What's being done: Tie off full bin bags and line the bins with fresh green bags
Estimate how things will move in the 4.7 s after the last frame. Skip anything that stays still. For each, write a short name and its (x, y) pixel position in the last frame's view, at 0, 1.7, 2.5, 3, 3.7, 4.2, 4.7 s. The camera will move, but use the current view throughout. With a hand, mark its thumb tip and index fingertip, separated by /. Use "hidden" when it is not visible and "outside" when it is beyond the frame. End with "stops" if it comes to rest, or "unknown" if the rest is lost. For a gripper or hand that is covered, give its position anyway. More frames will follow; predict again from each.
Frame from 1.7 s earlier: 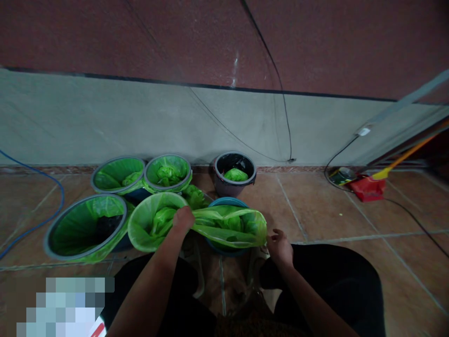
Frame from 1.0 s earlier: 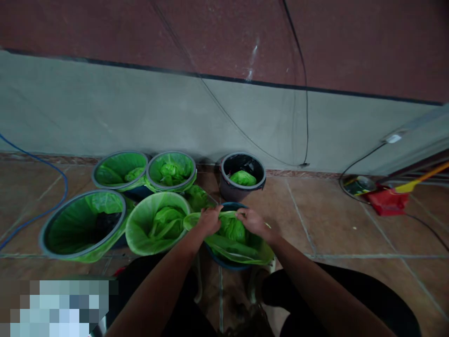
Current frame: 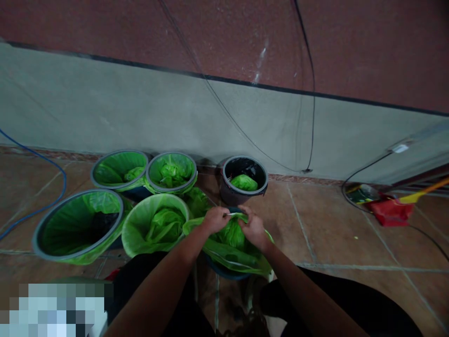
left hand: (230, 217)/(230, 220) (231, 212)/(233, 224) (240, 225)/(239, 234) (240, 241)/(237, 244) (238, 239)/(235, 243) (236, 246)/(235, 248) (239, 223)/(235, 234)

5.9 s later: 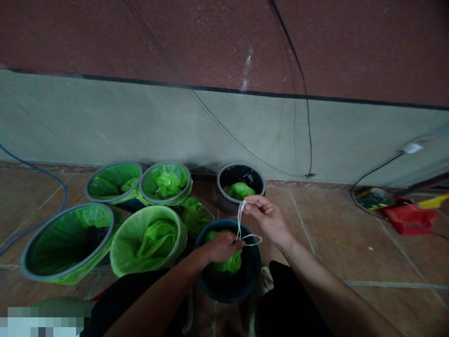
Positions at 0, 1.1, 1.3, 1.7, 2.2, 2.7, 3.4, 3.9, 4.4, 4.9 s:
left hand: (244, 242)/(240, 255) (230, 239)/(235, 240) (231, 240)/(235, 239) (234, 241)/(238, 236) (232, 233)/(233, 235) (233, 228)/(231, 231) (231, 229)/(228, 236) (222, 220)/(221, 227) (232, 215)/(226, 229) (239, 229)/(234, 235)

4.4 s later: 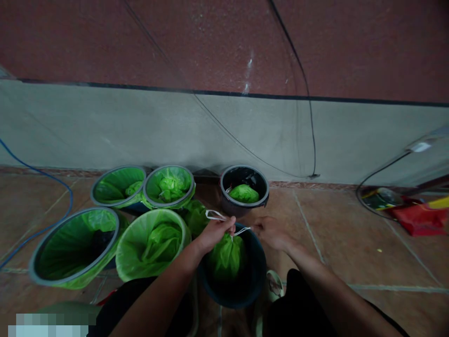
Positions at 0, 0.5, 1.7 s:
left hand: (237, 219)/(231, 233) (244, 232)/(239, 239) (233, 230)/(243, 227)
right hand: (251, 229)/(254, 236) (253, 206)/(243, 208) (241, 231)/(234, 233)

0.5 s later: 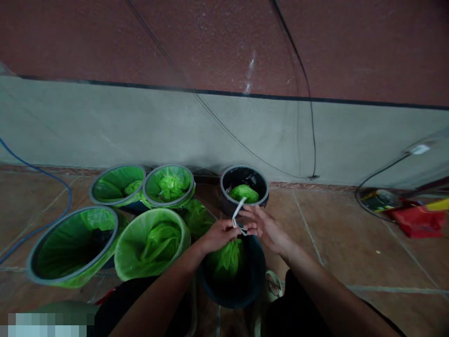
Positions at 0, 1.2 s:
left hand: (243, 232)/(239, 239) (233, 229)/(242, 227)
right hand: (253, 206)/(242, 208) (240, 231)/(233, 233)

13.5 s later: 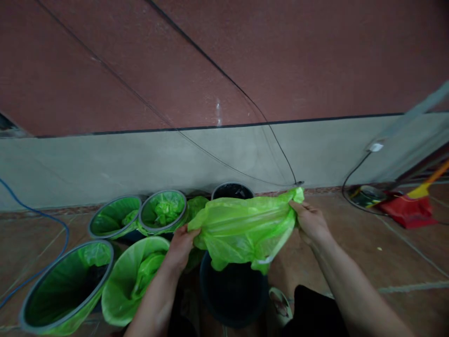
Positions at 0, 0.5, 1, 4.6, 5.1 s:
empty green bin bag: (246, 229) (242, 235) (247, 244) (227, 248) (245, 236)
left hand: (205, 229)/(205, 224) (193, 235)/(190, 220) (215, 247)/(218, 220) (213, 245)/(213, 255) (198, 234)/(201, 233)
right hand: (286, 200)/(287, 205) (289, 201)/(290, 207) (262, 216)/(262, 220) (254, 222)/(253, 215) (289, 196)/(294, 182)

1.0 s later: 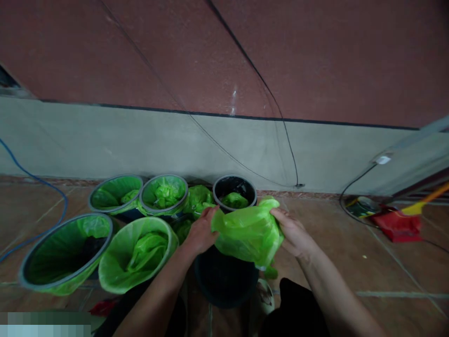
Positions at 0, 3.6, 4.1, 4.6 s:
empty green bin bag: (248, 234) (227, 235) (247, 226) (284, 231)
left hand: (215, 233)/(220, 208) (217, 229)/(215, 239) (201, 218)/(204, 218) (192, 213)/(195, 217)
right hand: (268, 208)/(266, 213) (255, 215)/(254, 208) (295, 194)/(302, 181) (340, 194)/(348, 195)

